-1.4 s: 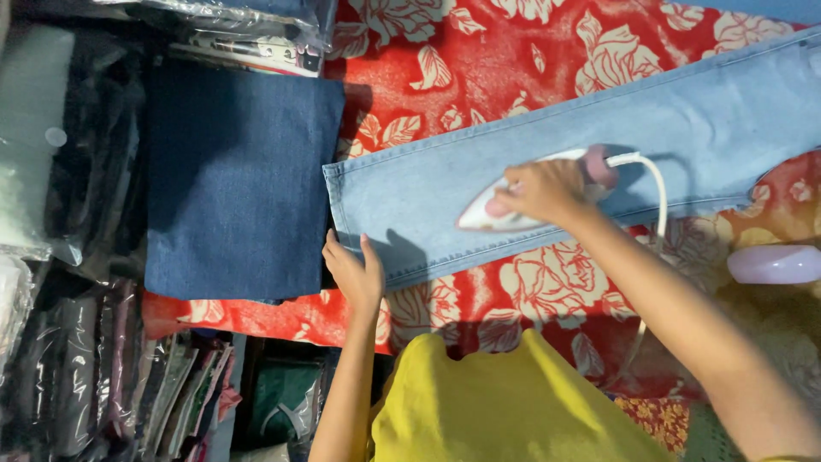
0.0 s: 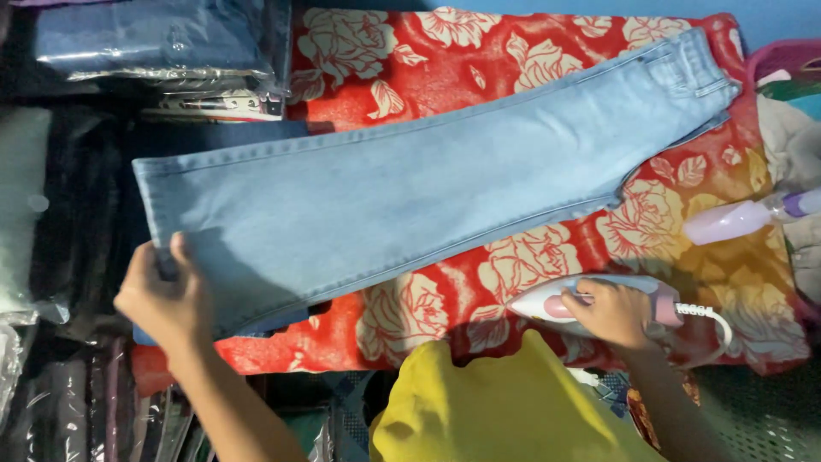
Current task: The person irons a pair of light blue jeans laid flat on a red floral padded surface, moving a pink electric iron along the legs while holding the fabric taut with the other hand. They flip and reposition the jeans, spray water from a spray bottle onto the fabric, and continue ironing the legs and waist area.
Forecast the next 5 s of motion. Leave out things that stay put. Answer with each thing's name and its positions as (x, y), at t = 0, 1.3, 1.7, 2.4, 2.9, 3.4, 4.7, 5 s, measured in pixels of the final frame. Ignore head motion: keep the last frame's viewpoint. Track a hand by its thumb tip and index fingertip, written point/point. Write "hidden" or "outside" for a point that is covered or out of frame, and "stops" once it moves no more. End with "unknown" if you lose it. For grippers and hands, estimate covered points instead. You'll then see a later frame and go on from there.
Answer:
light blue jeans: (443, 186) (431, 201) stops
pink and white electric iron: (597, 305) (512, 137) (495, 146) (484, 188) (460, 149) (447, 148) (464, 179) (475, 187)
left hand: (177, 237)/(180, 265) (424, 224)/(379, 189) (407, 218)/(379, 188) (401, 217)/(366, 191) (417, 222)/(366, 192) (414, 220)/(365, 192) (391, 216)/(383, 203) (398, 201)/(383, 180)
right hand: (565, 291)/(586, 309) (471, 135)/(496, 135) (452, 145)/(478, 145) (449, 223)/(464, 195) (416, 168)/(439, 142) (401, 161)/(423, 131) (422, 176)/(433, 167) (437, 201)/(438, 183)

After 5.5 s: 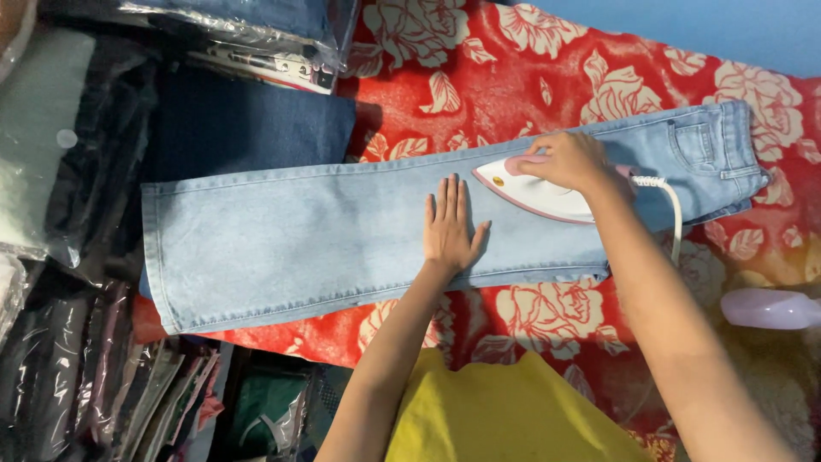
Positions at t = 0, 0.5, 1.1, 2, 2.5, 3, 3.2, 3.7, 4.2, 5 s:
pink and white electric iron: (552, 184) (540, 190) (486, 208) (484, 214) (477, 211) (478, 210) (478, 210) (477, 210) stops
left hand: (490, 222)/(462, 182) (450, 224)/(420, 189) (400, 233)/(378, 204) (465, 257)/(467, 249) (476, 221)/(486, 208) (477, 219)/(486, 209) (478, 218)/(486, 210) (483, 218)/(487, 211) (482, 213)/(486, 208) (451, 232)/(447, 226)
right hand: (514, 167)/(526, 151) (503, 187)/(511, 171) (440, 213)/(449, 197) (451, 170)/(461, 192) (455, 164)/(464, 182) (453, 168)/(465, 185) (452, 168)/(464, 184) (450, 171)/(466, 187) (457, 172)/(467, 187) (443, 186)/(460, 175)

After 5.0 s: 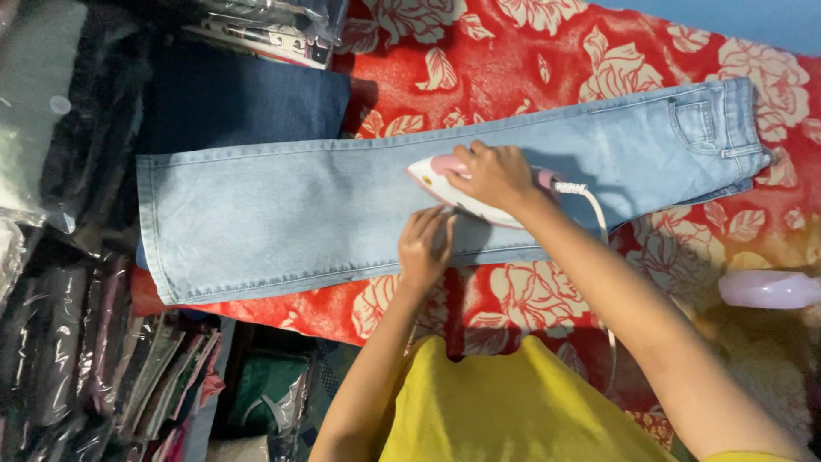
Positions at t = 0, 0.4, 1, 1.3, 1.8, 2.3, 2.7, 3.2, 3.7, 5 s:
pink and white electric iron: (485, 187) (505, 185) (485, 188) (481, 182) (496, 213) (537, 184) (543, 159) (521, 160) (602, 168) (558, 191)
left hand: (453, 215)/(450, 209) (397, 212)/(375, 181) (388, 210)/(374, 182) (390, 208)/(374, 179) (387, 209)/(371, 180) (458, 203)/(431, 166) (457, 202)/(430, 165) (454, 200)/(428, 165) (450, 188)/(429, 143) (449, 186)/(427, 142)
right hand: (446, 168)/(465, 157) (471, 193)/(475, 173) (448, 190)/(462, 171) (443, 184)/(451, 163) (462, 229)/(462, 204) (500, 186)/(504, 164) (496, 156)/(498, 131) (477, 140)/(484, 122) (658, 121)/(661, 138) (632, 148)/(654, 160)

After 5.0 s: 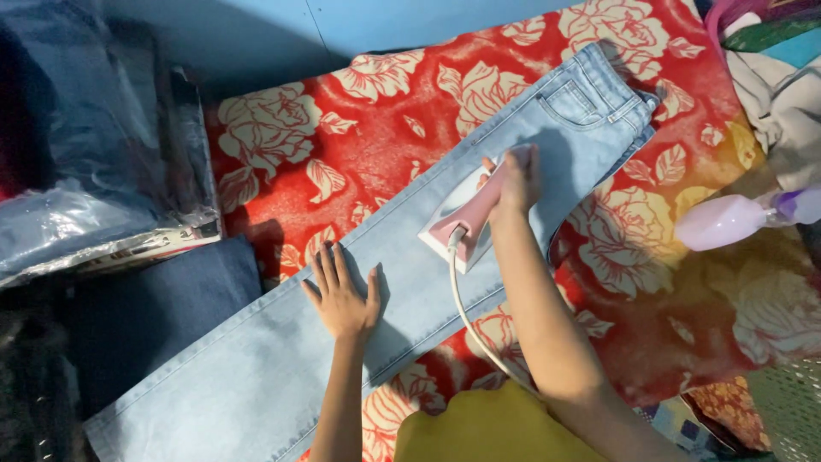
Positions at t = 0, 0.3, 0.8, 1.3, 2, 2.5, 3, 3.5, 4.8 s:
light blue jeans: (410, 276) (410, 276) (410, 276) (410, 276) (410, 276) (410, 276) (410, 276) (407, 269) (406, 139)
pink and white electric iron: (477, 212) (515, 184) (500, 200) (525, 166) (470, 264) (451, 229) (502, 220) (656, 282) (669, 278)
left hand: (376, 272)/(336, 246) (375, 272)/(335, 245) (374, 271)/(336, 246) (370, 278)/(333, 254) (359, 287)/(332, 260) (361, 287)/(332, 261) (358, 282)/(330, 256) (302, 299)/(282, 287) (114, 453)/(72, 432)
right hand: (512, 146)/(538, 142) (563, 128)/(587, 133) (551, 141)/(564, 142) (535, 110)/(531, 105) (448, 302)/(424, 284) (415, 245)/(406, 224) (455, 229)/(449, 201) (622, 278)/(600, 250) unknown

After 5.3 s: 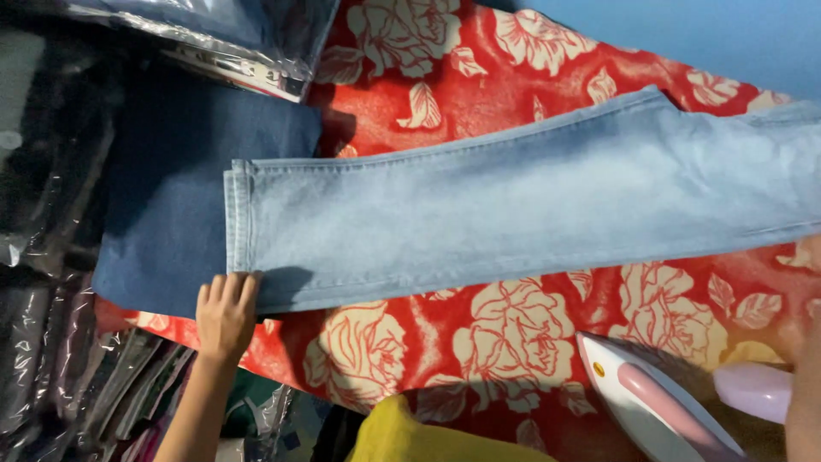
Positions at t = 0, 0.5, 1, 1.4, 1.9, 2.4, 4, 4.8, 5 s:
light blue jeans: (577, 195) (618, 224) (563, 274) (560, 319) (583, 315) (625, 313) (634, 246) stops
lilac spray bottle: (759, 391) (759, 391) (759, 391) (759, 391) (759, 391) (759, 391) (759, 391) outside outside
left hand: (254, 282)/(257, 277) (313, 350)/(300, 323) (324, 245)/(316, 233) (317, 258)/(315, 248) (324, 266)/(315, 254) (323, 260)/(319, 249) (386, 245)/(362, 205) (371, 301)/(340, 260) (373, 300)/(349, 258)
right hand: (784, 228)/(787, 212) (729, 181)/(741, 160) (324, 378)/(318, 363) (317, 415)/(304, 393) (316, 406)/(307, 383) (307, 416)/(303, 389) outside outside outside

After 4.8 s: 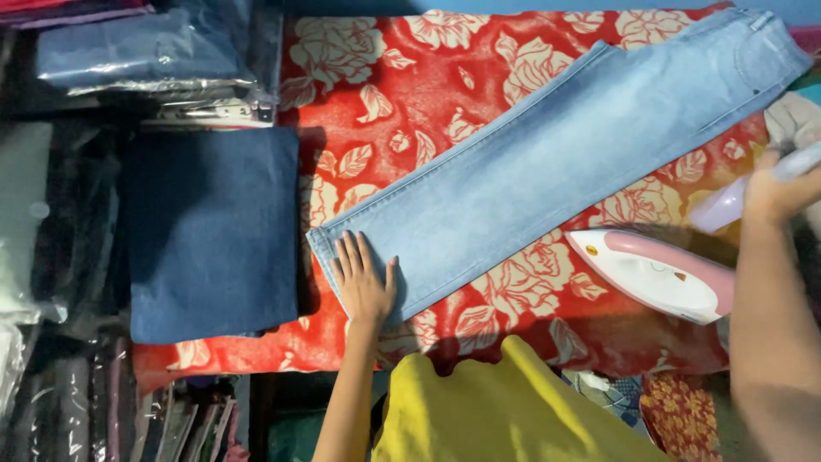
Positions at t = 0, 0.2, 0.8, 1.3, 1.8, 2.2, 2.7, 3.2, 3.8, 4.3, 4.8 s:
pink and white electric iron: (654, 273) (654, 273) (654, 273) (654, 273) (654, 273) (654, 273) (654, 273) (641, 261) (526, 206) (486, 202) (439, 200)
lilac spray bottle: (744, 195) (740, 177) (535, 313) (627, 299) (685, 262) (757, 237) (795, 217) (708, 210) stops
left hand: (393, 261)/(356, 234) (394, 260)/(363, 232) (357, 269)/(343, 244) (376, 258)/(345, 237) (380, 252)/(342, 238) (379, 247)/(341, 233) (379, 242)/(342, 227) (369, 249)/(329, 233) (345, 261)/(322, 241) (339, 266)/(328, 242) (340, 269)/(327, 244)
right hand: (776, 151)/(805, 139) (765, 131)/(745, 144) (498, 291)/(496, 286) (594, 246)/(602, 237) (694, 205)/(723, 182) (803, 173)/(798, 176) outside (656, 234)/(664, 246) (498, 188)/(536, 196) (458, 190)/(488, 187) (433, 167)/(461, 178)

